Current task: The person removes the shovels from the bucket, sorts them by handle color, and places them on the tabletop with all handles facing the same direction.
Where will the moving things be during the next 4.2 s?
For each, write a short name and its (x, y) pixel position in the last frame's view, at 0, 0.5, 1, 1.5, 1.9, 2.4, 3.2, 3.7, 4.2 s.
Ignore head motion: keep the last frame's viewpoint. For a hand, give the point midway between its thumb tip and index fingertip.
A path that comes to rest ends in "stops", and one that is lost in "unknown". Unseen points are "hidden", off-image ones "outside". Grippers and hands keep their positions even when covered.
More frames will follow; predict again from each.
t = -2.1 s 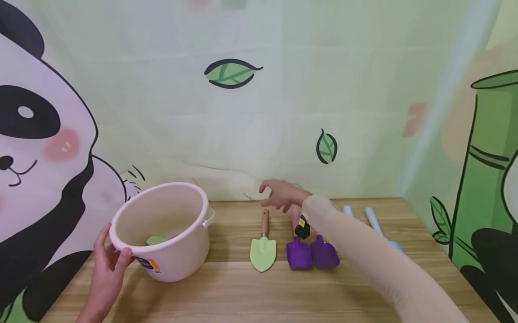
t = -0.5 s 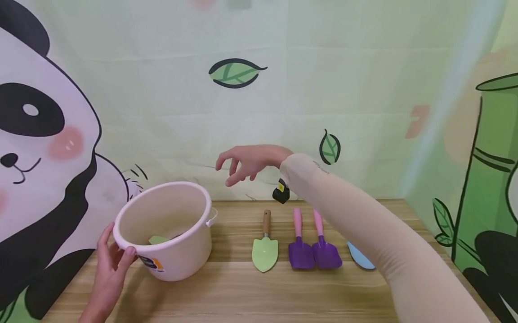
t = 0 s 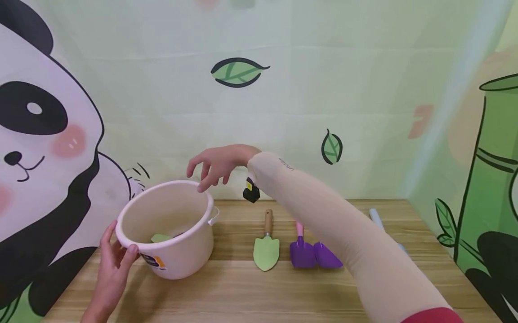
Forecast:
right hand: (196, 183) (181, 190) (165, 202) (157, 214) (155, 222) (154, 239) (165, 242) (169, 244) (168, 238)

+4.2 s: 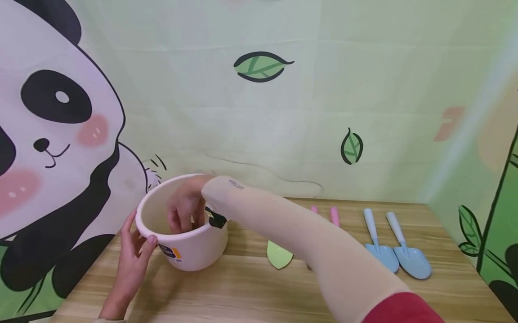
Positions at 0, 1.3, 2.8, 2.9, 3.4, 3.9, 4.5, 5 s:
green shovel with wooden handle: (192, 227) (185, 208) (228, 152) (235, 150) (267, 150) (279, 169) (278, 191) (269, 207)
right hand: (187, 231) (185, 185) (234, 122) (240, 119) (263, 122) (272, 141) (272, 159) (265, 173)

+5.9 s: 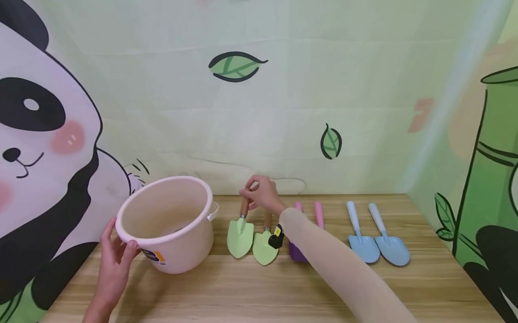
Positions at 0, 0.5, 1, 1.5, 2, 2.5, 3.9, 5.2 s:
green shovel with wooden handle: (242, 223) (242, 224) (243, 226) (243, 227) (244, 228) (245, 232) stops
left hand: (135, 223) (133, 224) (134, 224) (134, 224) (134, 224) (134, 224) (112, 199) (168, 189)
right hand: (241, 189) (242, 192) (243, 194) (244, 196) (246, 199) (245, 202) (247, 182) (301, 183)

